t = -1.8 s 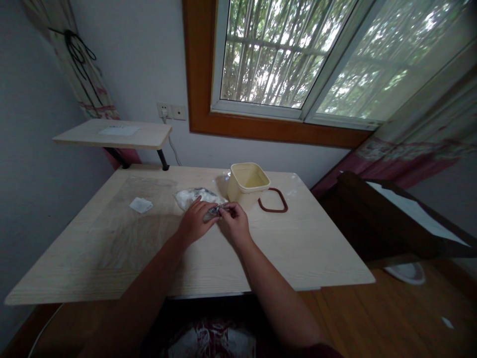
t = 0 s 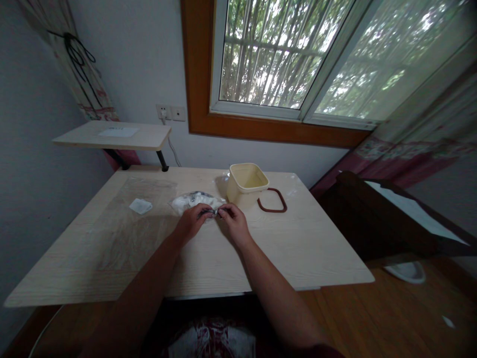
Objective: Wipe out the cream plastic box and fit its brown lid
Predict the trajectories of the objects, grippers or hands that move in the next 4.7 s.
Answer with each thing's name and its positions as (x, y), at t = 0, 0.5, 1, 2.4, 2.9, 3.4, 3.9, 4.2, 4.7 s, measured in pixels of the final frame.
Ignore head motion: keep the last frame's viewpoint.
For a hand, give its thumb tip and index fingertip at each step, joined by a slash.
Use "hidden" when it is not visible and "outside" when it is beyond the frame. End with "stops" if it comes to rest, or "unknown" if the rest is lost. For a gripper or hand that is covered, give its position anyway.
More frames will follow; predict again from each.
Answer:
clear plastic bag of crumpled tissues: (197, 202) (203, 209) (205, 219) (206, 217) (206, 218) (201, 215) (197, 212) (197, 228) (195, 229)
left hand: (211, 214)/(211, 210) (210, 213)/(214, 213) (207, 214)/(218, 213) (214, 217)/(215, 213) (209, 212)/(210, 212) (200, 204)/(200, 202) (171, 192)/(177, 193) (184, 192)/(190, 197) (178, 191)/(180, 197)
right hand: (220, 211)/(219, 211) (224, 208)/(224, 208) (225, 209)/(226, 208) (223, 209)/(223, 210) (230, 207)/(229, 205) (204, 227)/(206, 212) (202, 231)/(205, 219) (200, 233)/(208, 202) (198, 235)/(203, 216)

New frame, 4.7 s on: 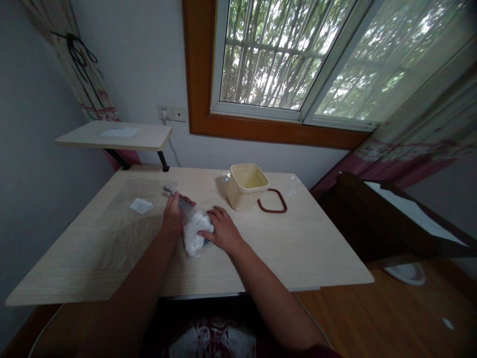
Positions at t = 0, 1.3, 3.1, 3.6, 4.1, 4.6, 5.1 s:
clear plastic bag of crumpled tissues: (195, 229) (197, 227) (206, 217) (200, 226) (201, 235) (200, 242) (202, 237)
left hand: (179, 191)/(181, 197) (180, 192)/(184, 199) (198, 198)/(202, 194) (199, 199)/(203, 199) (198, 201)/(199, 208) (203, 204)/(199, 211) (201, 203)/(201, 208)
right hand: (198, 235)/(203, 216) (202, 229)/(205, 220) (215, 222)/(212, 209) (205, 227)/(201, 215) (207, 225)/(209, 221) (196, 238)/(203, 220) (210, 224)/(208, 223)

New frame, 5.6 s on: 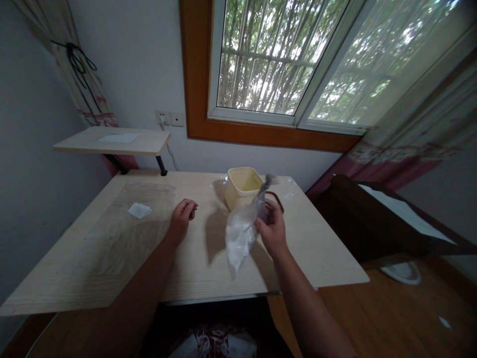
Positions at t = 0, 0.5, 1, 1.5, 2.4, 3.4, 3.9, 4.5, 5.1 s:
clear plastic bag of crumpled tissues: (243, 229) (302, 199) (272, 199) (282, 197) (292, 200) stops
small white wipe: (139, 211) (139, 211) (139, 211) (139, 211) (139, 211) (140, 210) (141, 210) (165, 207) (206, 223)
left hand: (193, 203)/(196, 207) (196, 204)/(198, 209) (197, 205)/(198, 208) (199, 206)/(201, 211) (199, 207)/(201, 211) (134, 209)/(127, 208) (133, 211)/(130, 213) (159, 206)/(154, 205) (203, 217)/(200, 211)
right hand: (254, 218)/(261, 203) (312, 191)/(325, 186) (277, 192)/(284, 182) (263, 212)/(264, 205) (277, 215)/(273, 207) (262, 223)/(256, 219) (262, 223)/(257, 219) (261, 223)/(257, 219) (247, 227)/(243, 228)

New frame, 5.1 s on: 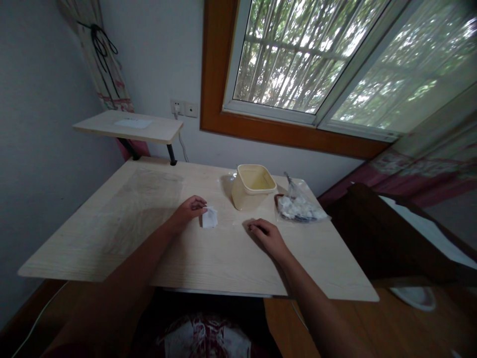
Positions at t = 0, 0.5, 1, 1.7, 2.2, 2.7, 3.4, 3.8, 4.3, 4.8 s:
cream plastic box: (253, 186) (253, 186) (253, 186) (254, 184) (247, 183) (211, 176) (216, 185) (224, 186) stops
small white wipe: (209, 217) (213, 224) (231, 213) (232, 213) (233, 214) (231, 215) (237, 208) (225, 209) (223, 207) (234, 207)
left hand: (207, 210)/(204, 204) (212, 216)/(210, 211) (209, 199)/(210, 203) (241, 173)/(236, 180) (235, 173)/(232, 177) (198, 175)/(195, 176) (208, 193)/(204, 193) (218, 203)/(214, 203) stops
right hand: (251, 226)/(247, 226) (217, 223)/(216, 221) (234, 213)/(234, 213) (236, 213)/(236, 214) (236, 213)/(235, 213) (235, 213)/(235, 214) (240, 213)/(237, 209) (231, 215)/(226, 210) (222, 220)/(220, 209) (239, 209)/(236, 207)

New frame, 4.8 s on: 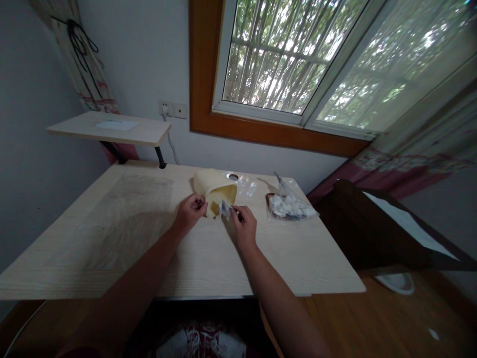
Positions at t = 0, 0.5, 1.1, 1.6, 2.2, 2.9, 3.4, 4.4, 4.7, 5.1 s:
cream plastic box: (215, 190) (215, 190) (215, 191) (215, 191) (216, 190) (213, 191) (208, 179) (214, 182) stops
small white wipe: (225, 209) (214, 211) (223, 208) (217, 212) (225, 206) (218, 205) (209, 194) (218, 194) (203, 199) (217, 195)
left hand: (207, 205)/(203, 205) (206, 205)/(203, 205) (207, 206)/(203, 206) (207, 205)/(203, 206) (208, 206)/(204, 206) (199, 197)/(196, 197) (197, 193)/(191, 193) (203, 196)/(197, 198) stops
right hand: (231, 211)/(228, 209) (216, 221)/(216, 215) (231, 210)/(233, 208) (227, 214)/(225, 208) (218, 219)/(219, 208) (221, 217)/(218, 205) (219, 202)/(213, 193) (206, 207)/(213, 194) (202, 212)/(203, 195) (208, 211)/(212, 195)

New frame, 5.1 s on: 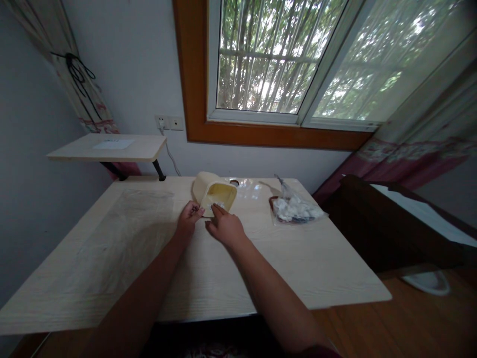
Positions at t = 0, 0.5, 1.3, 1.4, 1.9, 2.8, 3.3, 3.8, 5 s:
small white wipe: (217, 205) (208, 207) (203, 207) (203, 207) (201, 209) (208, 210) (207, 212) (221, 205) (218, 205)
left hand: (204, 210)/(199, 212) (200, 208)/(195, 210) (195, 205)/(193, 207) (195, 205)/(192, 207) (196, 206)/(193, 208) (201, 209)/(197, 211) (205, 211)/(200, 213) (204, 210)/(200, 212) (197, 206)/(193, 208)

